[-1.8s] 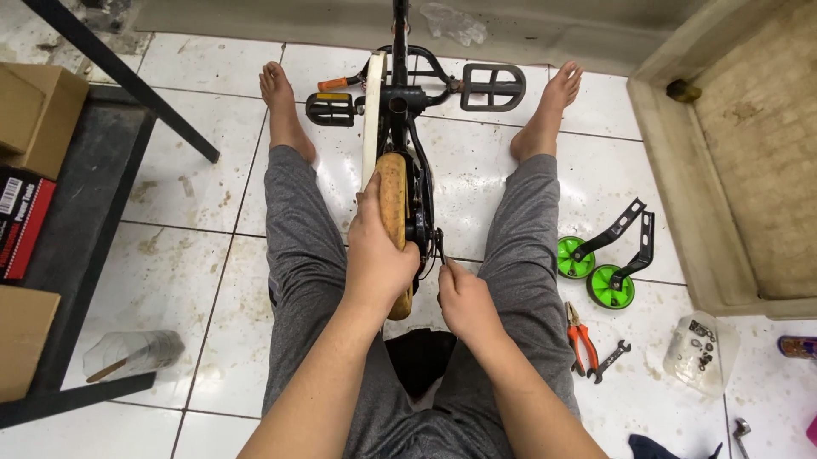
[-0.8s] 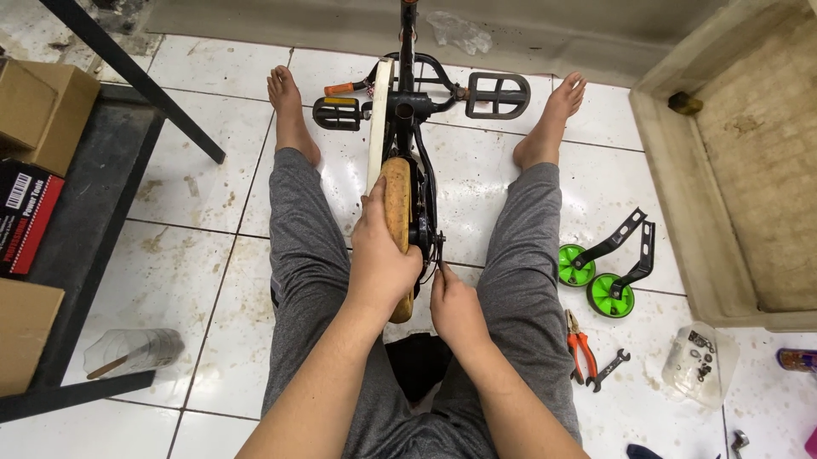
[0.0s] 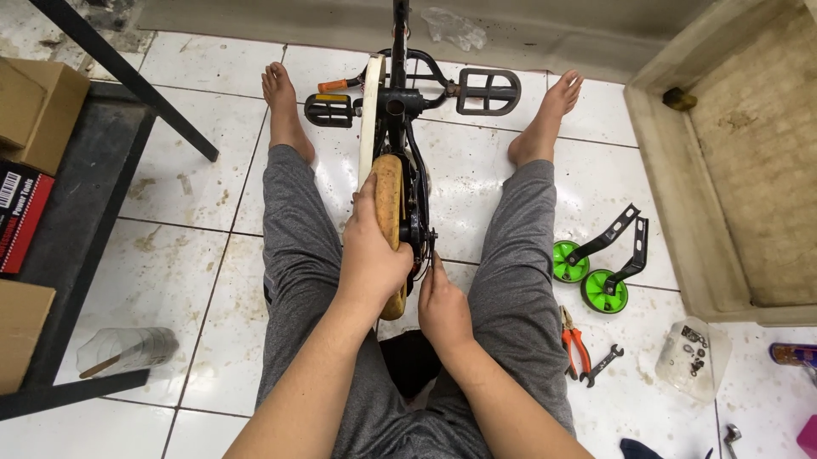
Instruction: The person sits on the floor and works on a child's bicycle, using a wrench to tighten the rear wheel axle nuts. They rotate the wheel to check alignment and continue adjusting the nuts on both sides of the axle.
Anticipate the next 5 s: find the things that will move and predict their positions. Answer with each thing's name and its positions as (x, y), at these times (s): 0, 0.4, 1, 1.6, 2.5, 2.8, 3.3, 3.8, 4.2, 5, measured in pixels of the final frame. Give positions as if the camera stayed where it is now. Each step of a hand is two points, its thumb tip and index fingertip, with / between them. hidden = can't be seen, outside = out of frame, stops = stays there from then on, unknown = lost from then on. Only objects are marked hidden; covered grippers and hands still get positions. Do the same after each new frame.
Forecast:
metal wrench: (433, 261) (432, 261) (436, 260) (433, 258) (436, 251) (435, 246) (437, 245) (436, 241) stops
right hand: (429, 276)/(435, 255) (429, 275)/(434, 251) (431, 265)/(435, 259) (431, 262)/(426, 261) (443, 245)/(436, 241) (436, 236)/(430, 233) (435, 238)/(431, 238) (427, 228)/(430, 235) (428, 215)/(429, 225) (427, 210)/(418, 216)

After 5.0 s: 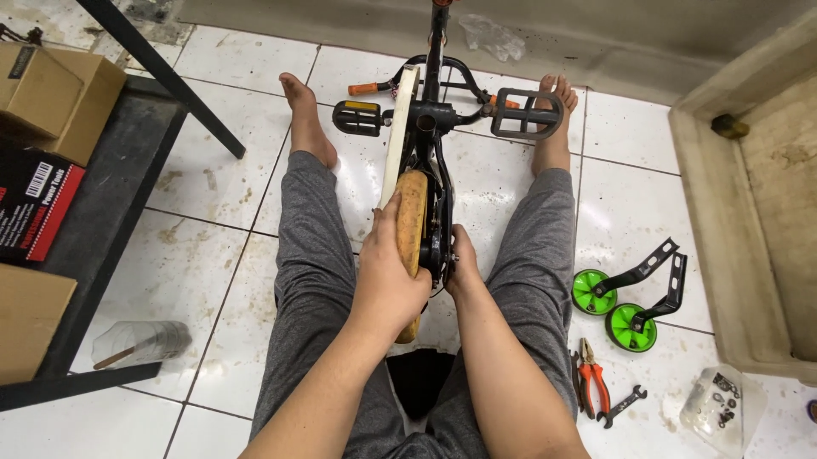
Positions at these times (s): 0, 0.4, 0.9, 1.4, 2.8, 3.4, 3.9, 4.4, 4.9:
metal wrench: (454, 252) (455, 248) (457, 241) (464, 235) hidden (460, 236) (454, 230) stops
right hand: (448, 226)/(438, 231) (461, 226)/(452, 230) (474, 202)/(462, 206) (471, 192)/(474, 199) (436, 221)/(414, 216) (489, 154)/(469, 160) (470, 154)/(448, 169) stops

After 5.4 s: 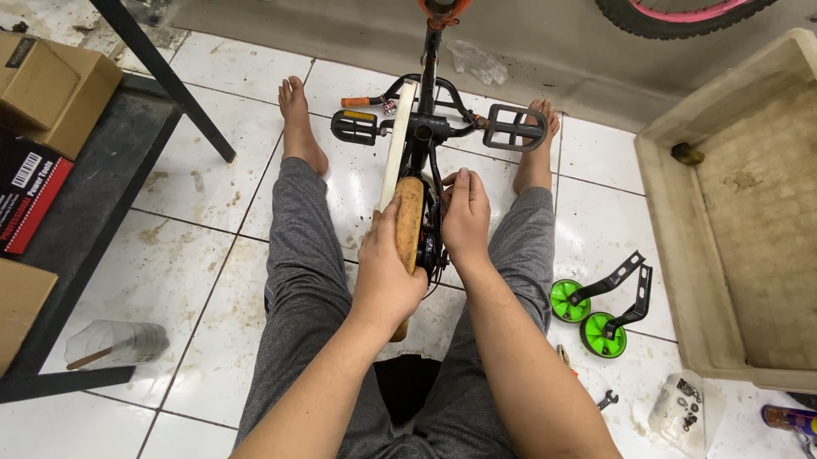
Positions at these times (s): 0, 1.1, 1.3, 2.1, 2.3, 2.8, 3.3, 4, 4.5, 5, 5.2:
metal wrench: (446, 236) (445, 263) (447, 283) (439, 297) (440, 283) (445, 255) (448, 225) (448, 263) (442, 303) (442, 276) (445, 263)
right hand: (466, 169)/(443, 187) (458, 269)/(435, 277) (455, 308)/(431, 308) (430, 330)/(437, 317) (430, 306)/(435, 299) (447, 240)/(449, 247) (452, 190)/(455, 198) (475, 255)/(456, 265) (437, 330)/(444, 304) (438, 289)/(444, 277) (448, 263)/(452, 259)

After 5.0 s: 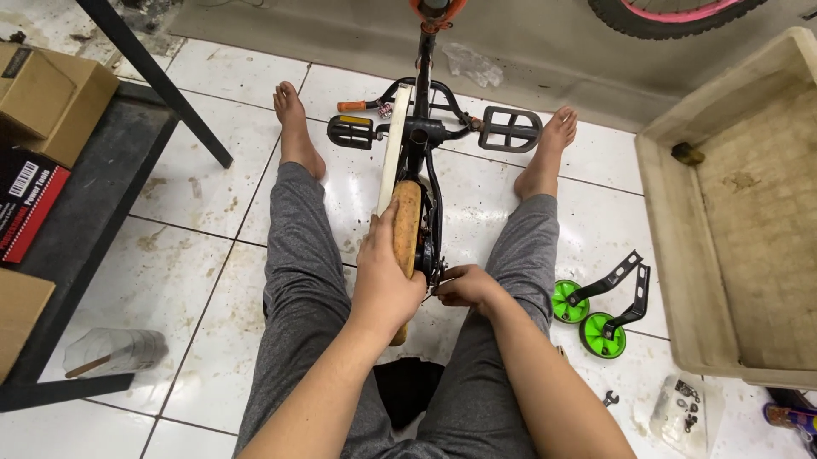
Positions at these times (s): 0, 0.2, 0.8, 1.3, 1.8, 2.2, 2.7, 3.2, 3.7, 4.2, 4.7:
metal wrench: (440, 279) (443, 266) (453, 223) (445, 263) (444, 308) (435, 284) (436, 263) (439, 242) (449, 220) (452, 257) (442, 301)
right hand: (436, 292)/(443, 280) (446, 266)/(450, 262) (464, 192)/(464, 192) (485, 258)/(456, 256) (441, 334)/(454, 320) (425, 306)/(434, 295) (440, 253)/(444, 256) (437, 224)/(452, 220) (449, 201)/(458, 191) (463, 239)/(453, 248) (432, 327)/(443, 308)

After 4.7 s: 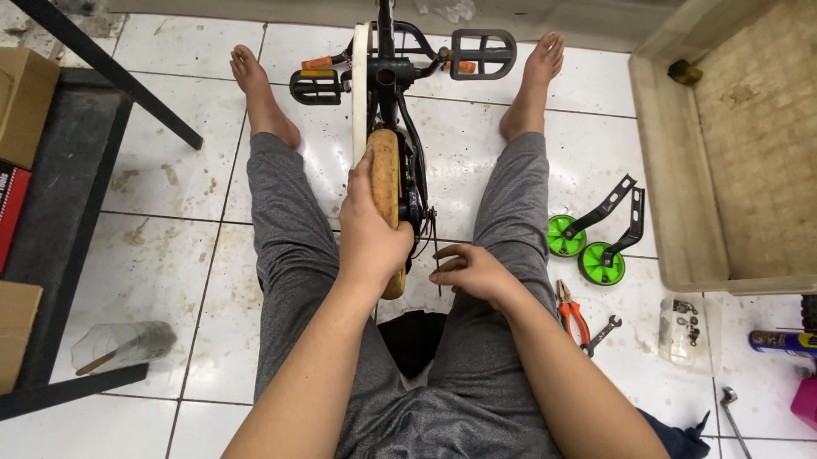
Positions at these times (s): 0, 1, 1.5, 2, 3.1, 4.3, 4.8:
metal wrench: (437, 252) (434, 174) (436, 213) (436, 257) (429, 196) (434, 210) (435, 256)
right hand: (429, 279)/(439, 259) (434, 139)/(438, 142) (461, 200)/(446, 220) (426, 276)/(434, 269) (426, 183)/(437, 175) (454, 193)/(431, 212) (429, 275)/(440, 258)

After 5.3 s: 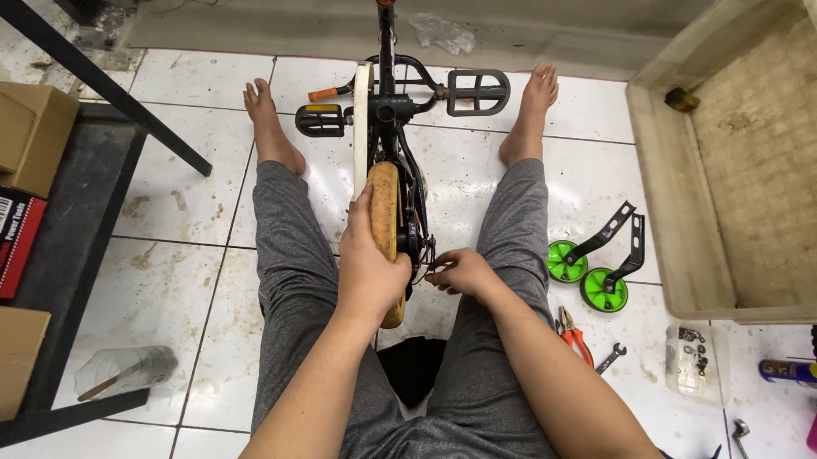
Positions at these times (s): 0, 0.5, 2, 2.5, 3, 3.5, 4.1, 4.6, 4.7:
metal wrench: (433, 260) (434, 244) (428, 242) (438, 286) (433, 260) (432, 235) (436, 202) (433, 241) (436, 254)
right hand: (430, 280)/(434, 268) (436, 246)/(439, 230) (427, 252)/(427, 233) (434, 308)/(447, 292) (435, 278)/(439, 266) (432, 219)/(438, 222) (425, 177)/(432, 173) (432, 255)/(429, 242) (437, 270)/(431, 256)

